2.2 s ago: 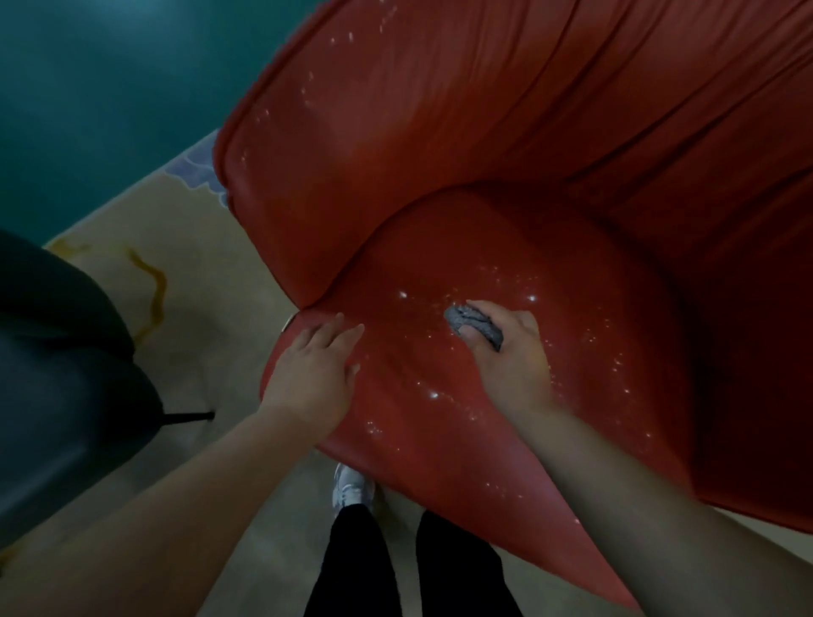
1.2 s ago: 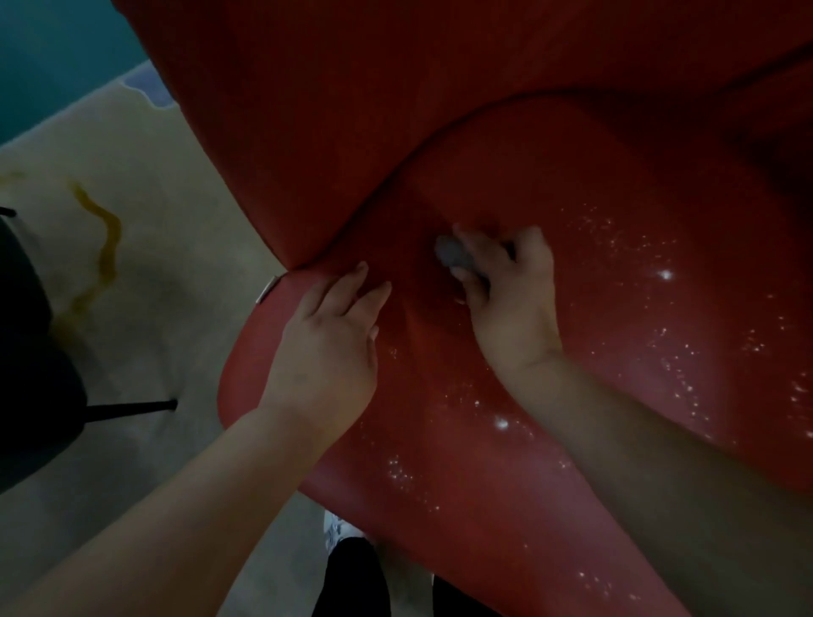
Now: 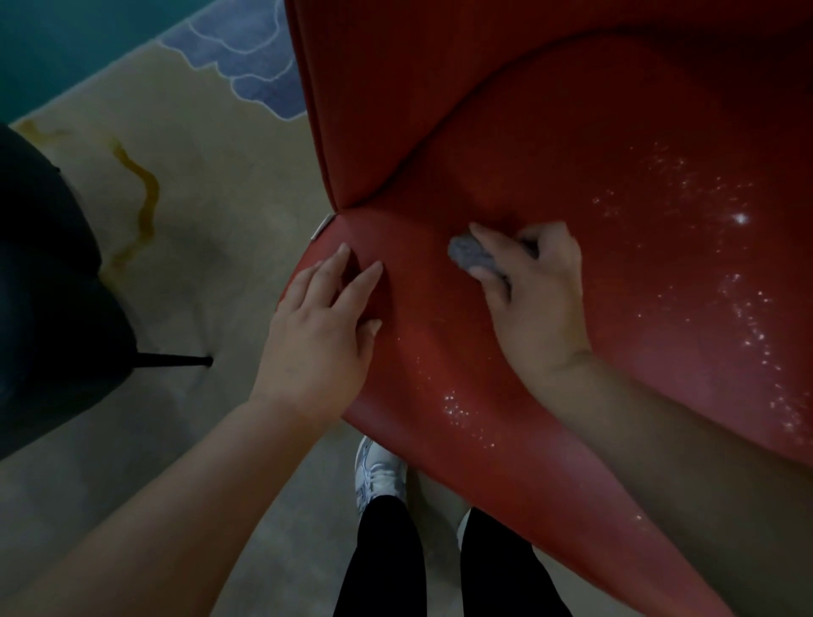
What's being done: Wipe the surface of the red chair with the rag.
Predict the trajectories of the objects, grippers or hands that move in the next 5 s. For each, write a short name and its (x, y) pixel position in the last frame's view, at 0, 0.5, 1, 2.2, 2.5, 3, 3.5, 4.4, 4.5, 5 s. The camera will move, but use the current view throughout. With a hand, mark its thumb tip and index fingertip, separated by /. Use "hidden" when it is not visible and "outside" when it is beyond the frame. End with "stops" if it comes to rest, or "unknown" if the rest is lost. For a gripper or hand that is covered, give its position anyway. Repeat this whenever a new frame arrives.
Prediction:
gray rag: (475, 253) (427, 290) (421, 335) (501, 375) (523, 366) (605, 350) (657, 416) (676, 475) (654, 496) (727, 528)
left hand: (371, 322)/(371, 263) (348, 346)/(344, 285) (358, 377)/(357, 313) (384, 382)/(388, 319) (440, 373)/(451, 310) (494, 361)/(509, 298) (540, 382)/(560, 322) (559, 396)/(582, 335) (563, 395)/(592, 340) (632, 458)/(664, 410)
right hand: (477, 266)/(476, 223) (427, 306)/(423, 261) (421, 351)/(410, 312) (494, 389)/(501, 351) (511, 374)/(520, 337) (599, 357)/(614, 322) (646, 424)/(674, 392) (662, 483)/(704, 461) (639, 500)/(681, 481) (721, 535)/(760, 516)

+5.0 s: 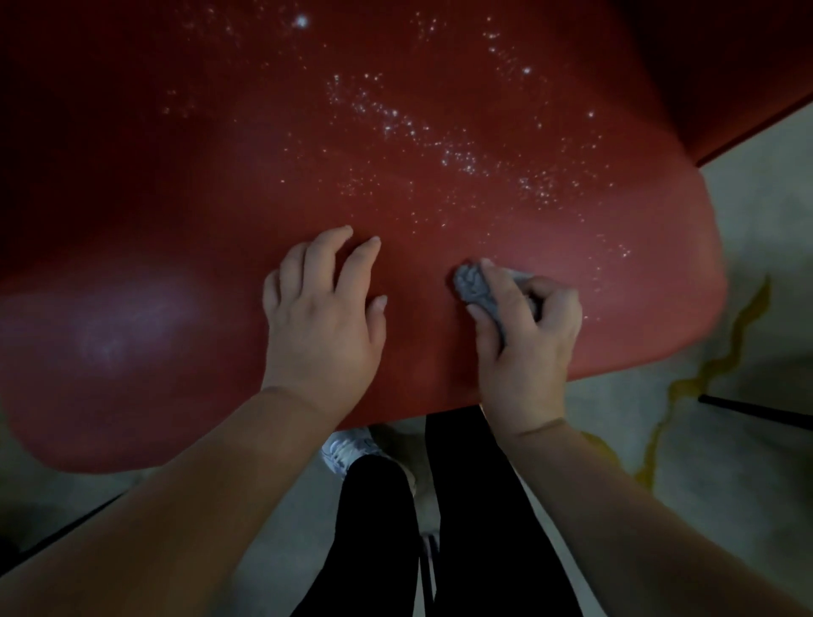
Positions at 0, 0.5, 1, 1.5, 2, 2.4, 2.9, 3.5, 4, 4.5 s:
gray rag: (483, 289) (545, 267) (597, 214) (606, 166) (610, 122) (548, 116) (503, 145) (493, 140) (422, 95) (362, 125)
left hand: (375, 300)/(364, 241) (445, 309)/(432, 247) (441, 298)/(428, 246) (398, 249)/(371, 196) (370, 236)/(335, 184) (355, 228)/(317, 177) (355, 228)/(320, 177) (310, 251)/(279, 202) (287, 257)/(251, 208) (279, 266)/(241, 217)
right hand: (483, 298)/(496, 259) (543, 272)/(557, 236) (598, 222)/(617, 181) (601, 178)/(622, 133) (603, 138)/(632, 94) (548, 138)/(564, 86) (509, 168)/(515, 112) (492, 158)/(508, 107) (423, 116)/(429, 55) (370, 148)/(366, 89)

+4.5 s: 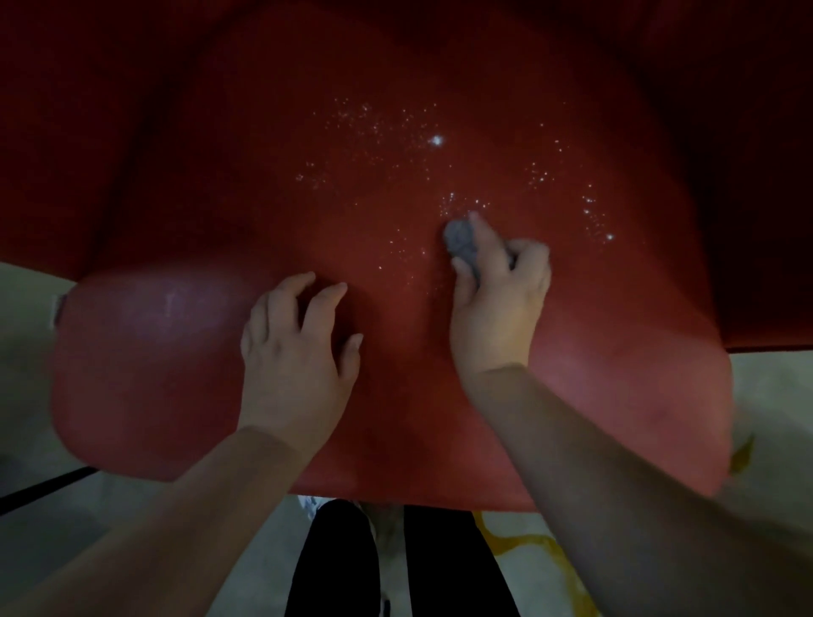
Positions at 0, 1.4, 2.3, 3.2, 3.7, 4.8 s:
gray rag: (464, 243) (382, 268) (372, 197) (340, 131) (378, 103) (433, 170)
left hand: (354, 339)/(335, 287) (322, 321)/(308, 281) (310, 281)/(280, 229) (291, 220)/(264, 169) (306, 193)/(277, 138) (386, 213)/(369, 157)
right hand: (464, 262)/(479, 218) (389, 279)/(383, 235) (378, 211)/(367, 164) (351, 143)/(337, 96) (385, 120)/(380, 74) (435, 186)/(431, 139)

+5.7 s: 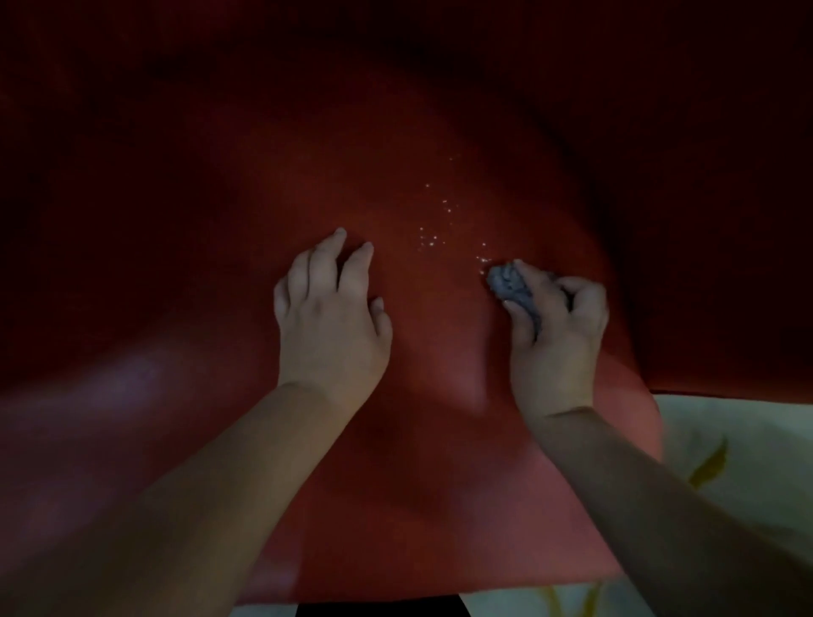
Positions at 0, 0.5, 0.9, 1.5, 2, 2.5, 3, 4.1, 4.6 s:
gray rag: (512, 289) (441, 272) (446, 240) (462, 213) (485, 141) (435, 143) (308, 125) (158, 199) (71, 237)
left hand: (377, 299)/(364, 241) (369, 280)/(349, 224) (357, 269)/(335, 210) (354, 267)/(333, 212) (363, 244)/(340, 187) (316, 250)/(288, 195) (254, 263)/(217, 208) (144, 333)/(88, 291) (107, 370)/(48, 330)
right hand: (512, 303)/(522, 262) (446, 288)/(443, 246) (447, 258)/(448, 214) (462, 226)/(469, 183) (480, 157)/(498, 122) (434, 162)/(445, 119) (314, 132)/(304, 97) (175, 209)/(149, 175) (93, 243)/(50, 205)

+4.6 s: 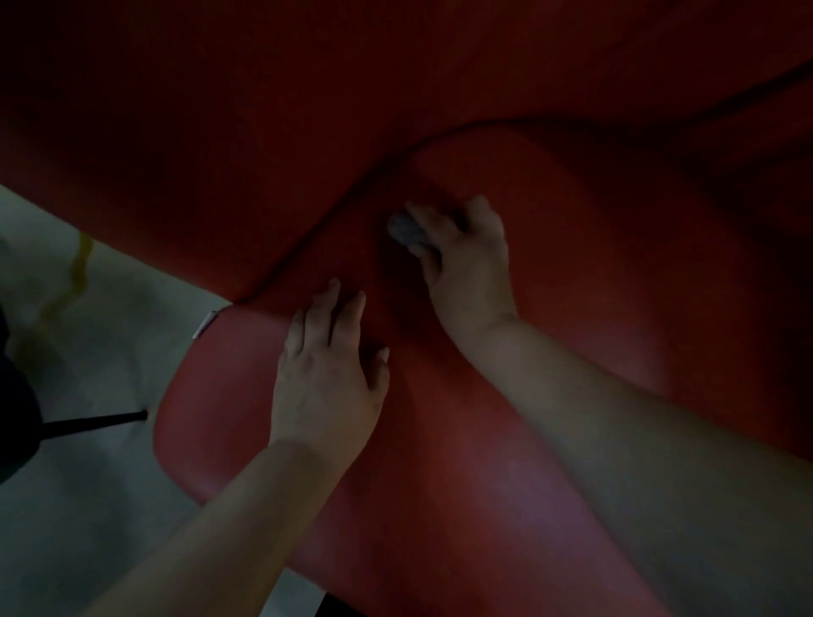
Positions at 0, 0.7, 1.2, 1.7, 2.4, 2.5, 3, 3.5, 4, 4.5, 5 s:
gray rag: (409, 230) (401, 296) (546, 374) hidden hidden hidden hidden hidden hidden hidden hidden
left hand: (380, 351)/(352, 292) (346, 368)/(322, 310) (301, 449)/(278, 340) unknown
right hand: (421, 243)/(413, 199) (418, 305)/(395, 275) (536, 385)/(537, 314) unknown

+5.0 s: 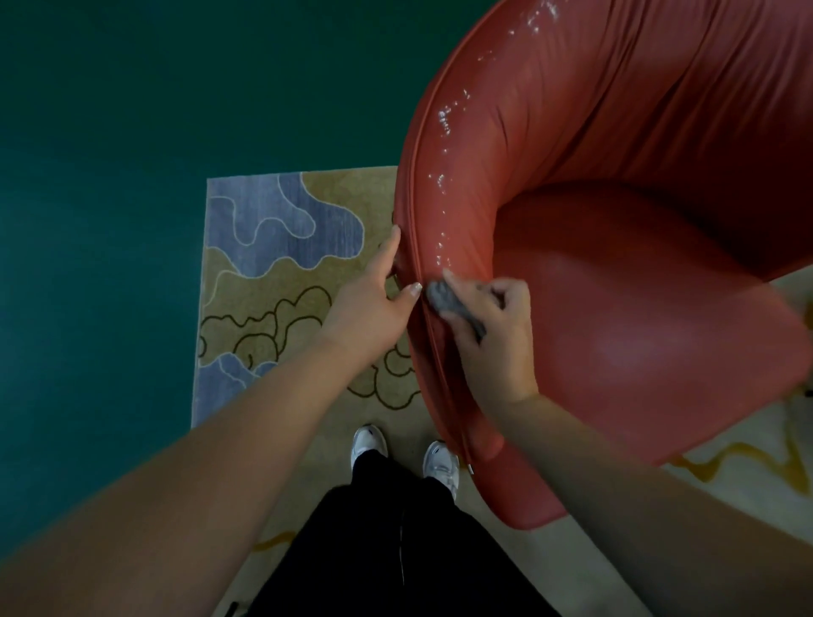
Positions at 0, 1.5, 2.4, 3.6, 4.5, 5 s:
gray rag: (450, 303) (443, 146) (472, 86) (531, 9) outside outside
left hand: (420, 281)/(396, 217) (414, 149)/(419, 97) (436, 85)/(457, 44) outside outside outside
right hand: (451, 310)/(450, 266) (444, 158)/(445, 113) (467, 103)/(469, 58) (523, 21)/outside outside outside

